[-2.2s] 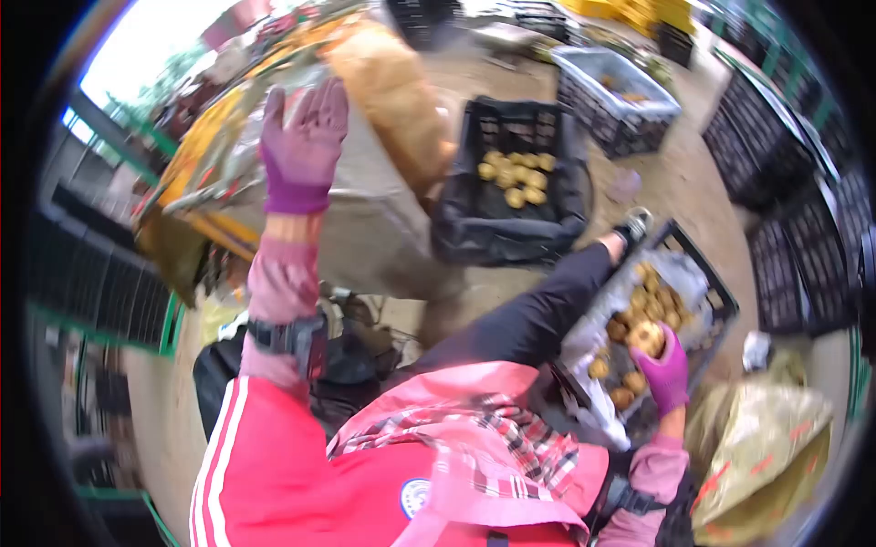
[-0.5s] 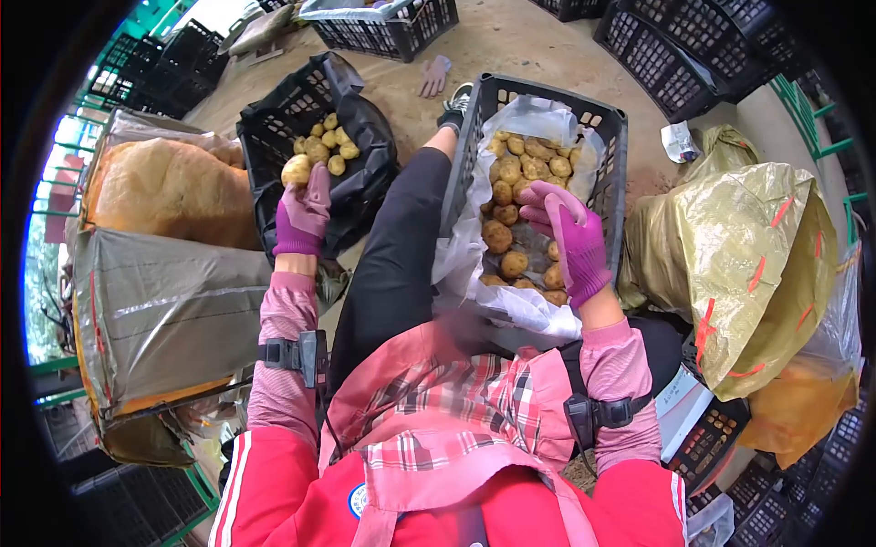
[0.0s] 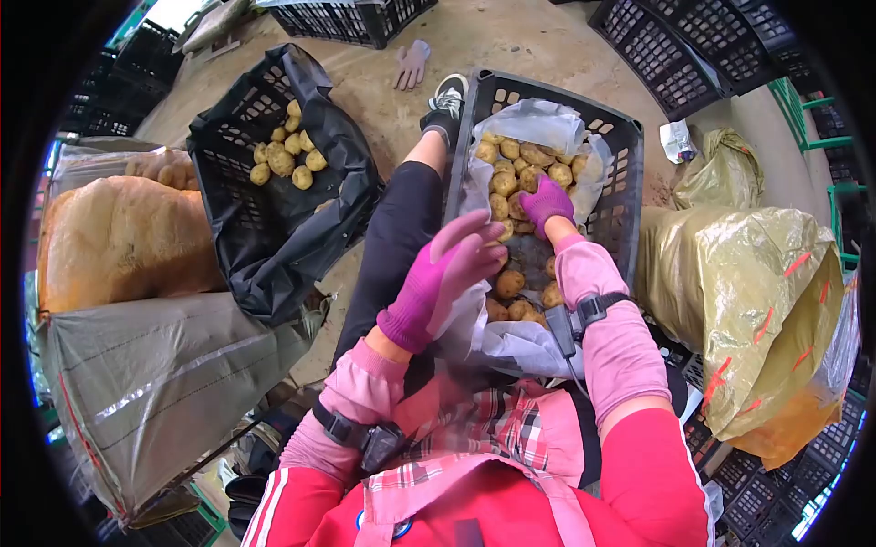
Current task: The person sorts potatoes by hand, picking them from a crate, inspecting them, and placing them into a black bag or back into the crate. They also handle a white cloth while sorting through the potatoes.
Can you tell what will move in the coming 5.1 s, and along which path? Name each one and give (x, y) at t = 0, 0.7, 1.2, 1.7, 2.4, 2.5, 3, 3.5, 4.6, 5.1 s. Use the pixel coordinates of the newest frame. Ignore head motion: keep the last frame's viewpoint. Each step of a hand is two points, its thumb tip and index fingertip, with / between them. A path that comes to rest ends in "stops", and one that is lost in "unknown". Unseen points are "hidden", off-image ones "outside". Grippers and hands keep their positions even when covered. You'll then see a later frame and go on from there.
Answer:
potato: (521, 205) (540, 223) (534, 259) (536, 243) (487, 213) (334, 167) hidden hidden hidden hidden
potato: hidden hidden hidden hidden hidden hidden hidden (500, 216) (394, 272) hidden
left hand: (467, 233)/(482, 216) (515, 252)/(497, 212) (519, 250)/(520, 225) (494, 223)/(509, 231) (459, 230)/(469, 187) (321, 200)/(346, 163) (464, 209)/(490, 192) (473, 207)/(501, 210) (351, 215)/(421, 197) (372, 185)/(425, 167)
right hand: (521, 196)/(538, 182) (568, 203)/(538, 196) (552, 255)/(555, 225) (545, 270)/(551, 217) (575, 226)/(563, 219) (571, 229)/(563, 221) (490, 212)/(501, 192) (529, 187)/(517, 178) (571, 215)/(557, 202) (494, 236)/(509, 215)

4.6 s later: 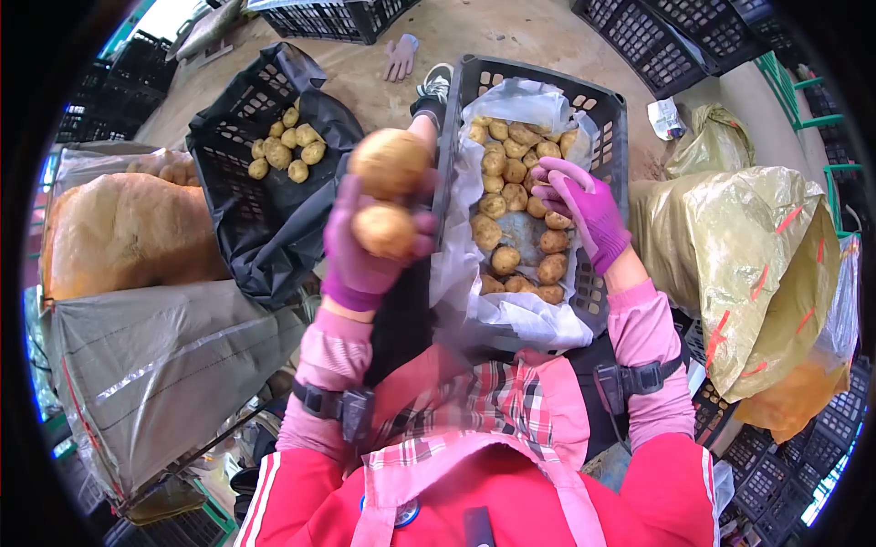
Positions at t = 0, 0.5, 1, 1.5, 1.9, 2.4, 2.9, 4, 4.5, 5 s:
potato: hidden hidden hidden hidden (516, 177) (480, 194) (461, 189) (293, 198) hidden hidden
potato: hidden hidden hidden hidden (557, 170) (545, 183) (507, 197) (332, 159) hidden hidden
potato: (486, 232) (486, 232) (486, 232) (486, 232) (486, 232) (486, 232) (486, 232) (486, 232) (493, 228) (502, 221)
left hand: (343, 177)/(408, 161) (363, 153)/(412, 136) (443, 172)/(467, 159) (452, 164)/(470, 158) (472, 180)/(494, 171) (467, 178)/(491, 170) (464, 195)/(473, 163) (292, 179)/(326, 142) (394, 165)/(436, 149) (502, 231)/(492, 180)
right hand: (554, 175)/(541, 166) (487, 213)/(501, 193) (486, 216)/(506, 192) (488, 200)/(498, 193) (581, 155)/(532, 149) (567, 179)/(548, 156) (506, 220)/(525, 160) (523, 218)/(531, 193) (476, 247)/(477, 213) (542, 201)/(506, 185)

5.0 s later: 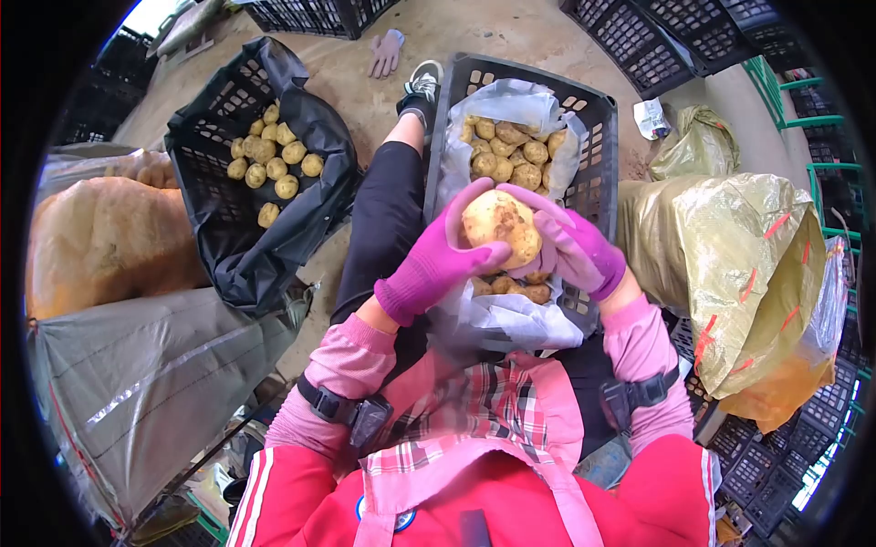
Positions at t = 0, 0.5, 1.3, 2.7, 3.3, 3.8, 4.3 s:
potato: (501, 230) (499, 219) (241, 185) hidden hidden hidden hidden
potato: hidden hidden (536, 187) (511, 211) (516, 205) (519, 205) (541, 222)
left hand: (502, 241)/(489, 186) (460, 190)/(491, 201) (235, 184)/(272, 151) (475, 188)/(494, 182) (479, 184)/(495, 176) (482, 190)/(497, 172) (491, 187)/(504, 178)
right hand: (545, 213)/(503, 192) (511, 244)/(507, 182) (564, 187)/(561, 174) (511, 239)/(522, 167) (510, 232)/(537, 158) (509, 243)/(544, 151) (531, 251)/(561, 188)

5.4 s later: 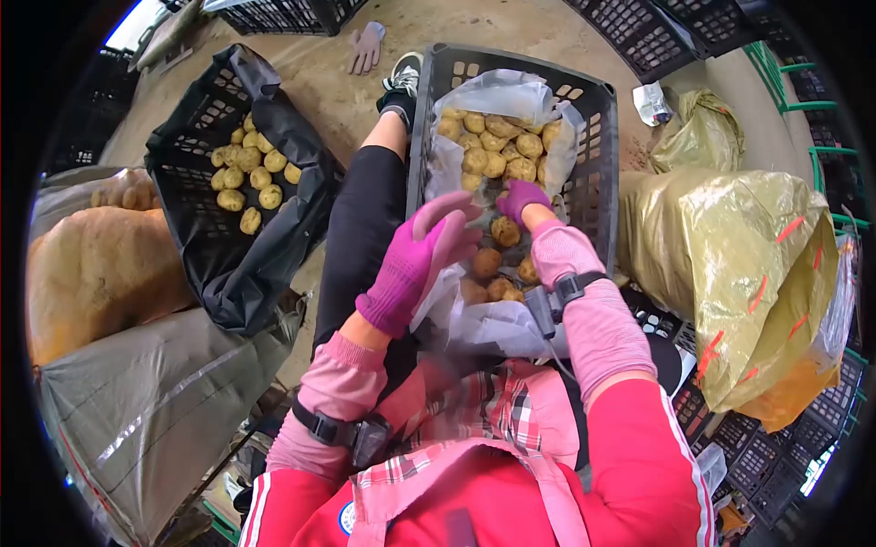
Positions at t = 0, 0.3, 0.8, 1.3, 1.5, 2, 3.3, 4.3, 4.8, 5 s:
white cloth liner: (490, 325) (490, 325) (490, 325) (490, 325) (490, 325) (506, 334) (508, 324) (539, 359) (548, 328) (563, 314)
potato: hidden (497, 182) (435, 220) (448, 261) (457, 285) (442, 248) (437, 241) (466, 408) (212, 514) hidden
potato: hidden hidden hidden (506, 168) (470, 222) (438, 186) (424, 186) (471, 350) (134, 472) hidden
potato: hidden hidden hidden hidden hidden hidden hidden (531, 372) (175, 496) hidden
left hand: (457, 210)/(468, 199) (445, 202)/(452, 191) (390, 178)/(442, 173) (442, 206)/(468, 206) (471, 227)/(484, 211) (438, 189)/(453, 184) (406, 187)/(437, 180) (433, 366)/(498, 340) (133, 486)/(138, 455) unknown
right hand: (499, 202)/(508, 188) (487, 197)/(487, 181) (512, 154)/(525, 135) (502, 157)/(493, 151) (504, 169)/(492, 153) (517, 181)/(516, 162) (517, 160)/(518, 169) (565, 409)/(552, 392) (681, 306)/(674, 289) (698, 267)/(701, 238)

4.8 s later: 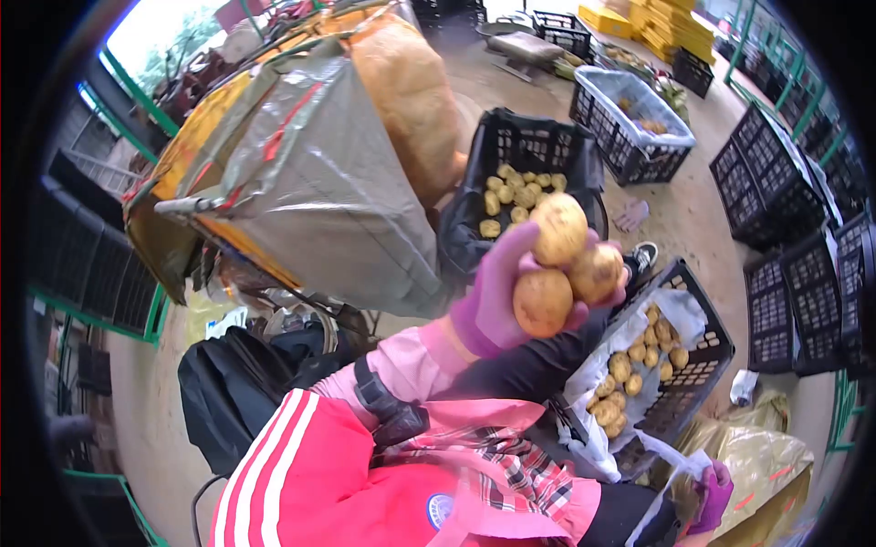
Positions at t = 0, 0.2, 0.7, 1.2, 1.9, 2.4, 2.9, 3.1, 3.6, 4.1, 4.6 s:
white cloth liner: (623, 444) (624, 452) (588, 436) stops
potato: (542, 302) (307, 135) hidden hidden hidden hidden hidden hidden hidden hidden hidden
potato: (557, 228) (253, 68) hidden hidden hidden hidden hidden hidden hidden hidden hidden
potato: (595, 272) (317, 65) hidden hidden hidden hidden hidden hidden hidden hidden hidden
potato: (609, 417) (609, 417) (609, 417) (616, 404) (627, 382) (624, 376) hidden hidden hidden hidden hidden
left hand: (526, 221)/(589, 238) (237, 96)/(272, 62) (381, 25)/outside (639, 366)/(643, 362) (635, 388)/(644, 346) (647, 361)/(646, 356) (640, 369)/(639, 368) (638, 370)/(638, 370) (639, 362)/(641, 365) (642, 359)/(643, 359) (633, 342)/(636, 355)
right hand: (703, 470)/(702, 464) (717, 468)/(726, 457) (729, 446)/(748, 428) (598, 405)/(611, 414) (655, 376)/(659, 360) (651, 378)/(656, 364) unknown

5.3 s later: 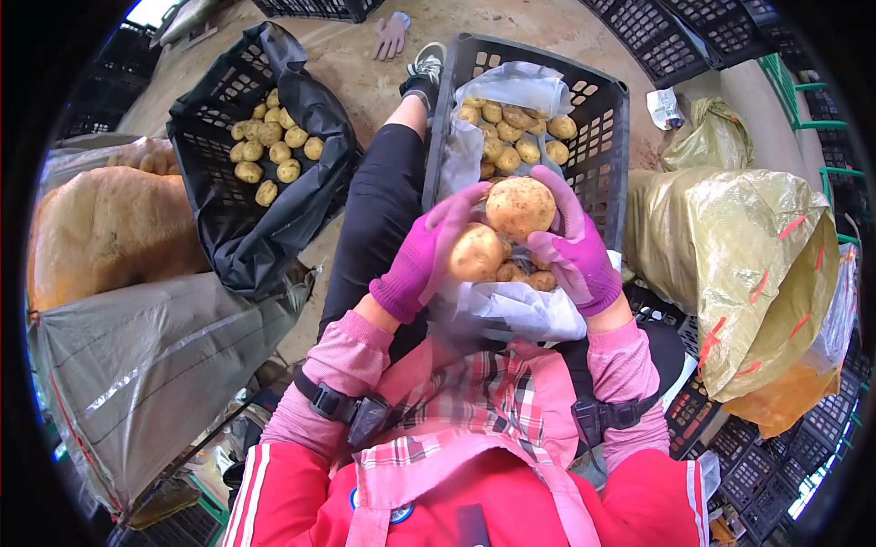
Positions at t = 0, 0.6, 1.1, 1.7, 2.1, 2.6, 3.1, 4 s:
potato: (474, 254) (492, 219) (504, 210) (501, 223) (509, 226) (474, 202) (229, 181) hidden
potato: (520, 208) (523, 272) (526, 263) (527, 252) (536, 275) (517, 244) (276, 154) hidden
left hand: (473, 209)/(481, 186) (457, 206)/(468, 175) (485, 224)/(480, 180) (487, 224)/(486, 193) (454, 195)/(473, 188) (460, 206)/(476, 185) (197, 188)/(248, 148) (358, 149)/(355, 138)
right hand: (545, 226)/(533, 173) (518, 229)/(504, 196) (512, 236)/(517, 178) (499, 251)/(508, 192) (528, 240)/(519, 198) (532, 207)/(516, 187) (576, 199)/(547, 172) (529, 201)/(528, 180)

